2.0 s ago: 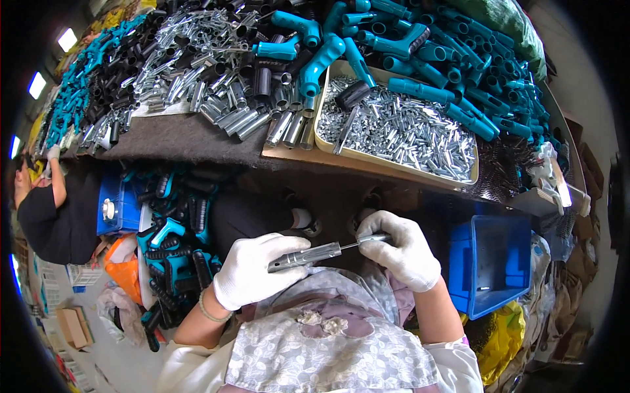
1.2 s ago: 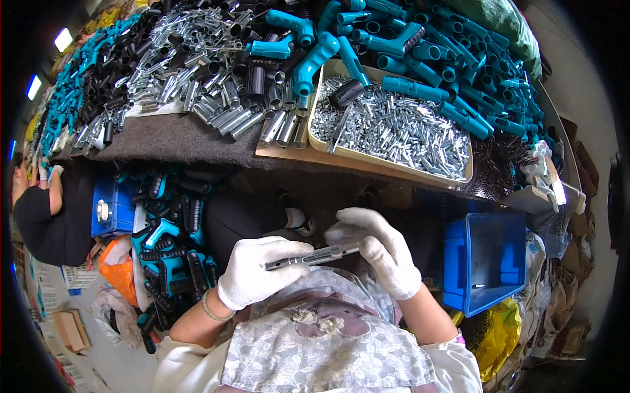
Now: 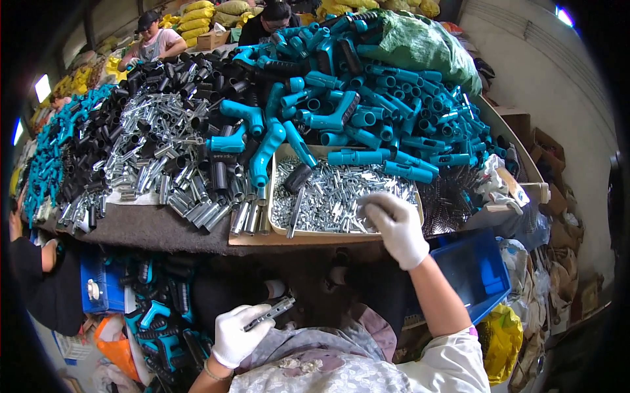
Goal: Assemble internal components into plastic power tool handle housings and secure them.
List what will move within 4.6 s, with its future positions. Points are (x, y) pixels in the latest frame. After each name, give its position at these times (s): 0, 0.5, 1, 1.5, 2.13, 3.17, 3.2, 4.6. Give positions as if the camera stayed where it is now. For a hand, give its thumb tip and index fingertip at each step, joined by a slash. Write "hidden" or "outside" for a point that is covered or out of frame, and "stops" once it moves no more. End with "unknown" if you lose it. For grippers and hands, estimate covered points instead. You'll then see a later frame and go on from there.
slotted metal tube: (270, 313) (271, 316) (304, 326) (316, 329) (340, 311) (363, 309) (363, 309) (286, 321)
left hand: (271, 323)/(267, 310) (269, 325)/(266, 312) (295, 332)/(298, 319) (312, 335)/(311, 322) (336, 321)/(333, 308) (361, 318)/(359, 304) (361, 319)/(360, 305) (285, 331)/(284, 316)
right hand: (369, 210)/(362, 204) (410, 223)/(410, 209) (483, 360)/(484, 351) (436, 357)/(434, 355) (457, 338)/(481, 336) (457, 327)/(470, 330) (455, 327)/(468, 330) (530, 309)/(534, 303)

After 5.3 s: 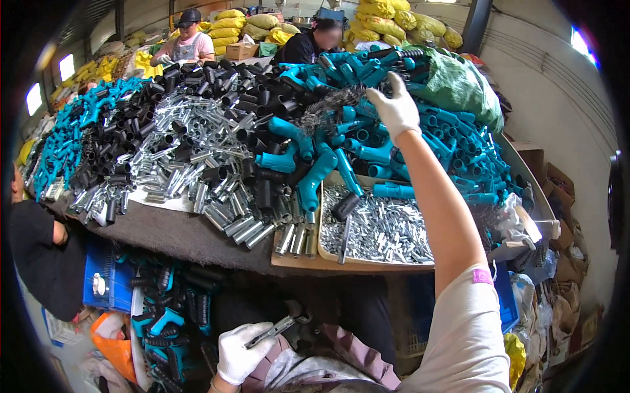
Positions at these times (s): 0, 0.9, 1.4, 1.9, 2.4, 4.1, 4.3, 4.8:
slotted metal tube: (271, 332) (321, 319) (347, 340) (356, 335) (349, 331) hidden (364, 329) (350, 330)
bunch of coil springs: (333, 103) (296, 149) stops
single coil spring: hidden (367, 306) (374, 333) (383, 329) (376, 320) hidden hidden hidden
teal plastic sleeve housing: (444, 208) (444, 208) (444, 208) (444, 208) (437, 204) (365, 345) (365, 330) (349, 330)
small metal pin: hidden hidden hidden hidden hidden hidden (414, 213) (389, 281)
left hand: (272, 337)/(269, 326) (322, 328)/(320, 312) (346, 352)/(346, 327) (357, 345)/(355, 331) (352, 343)/(349, 327) (362, 359)/(363, 334) (355, 348)/(356, 321) (341, 348)/(340, 323)
right hand: (368, 92)/(392, 74) (379, 306)/(365, 294) (371, 314)/(348, 312) (387, 291)/(383, 278) (434, 201)/(426, 195) (372, 327)/(361, 315) (417, 214)/(417, 210) (397, 277)/(394, 275)

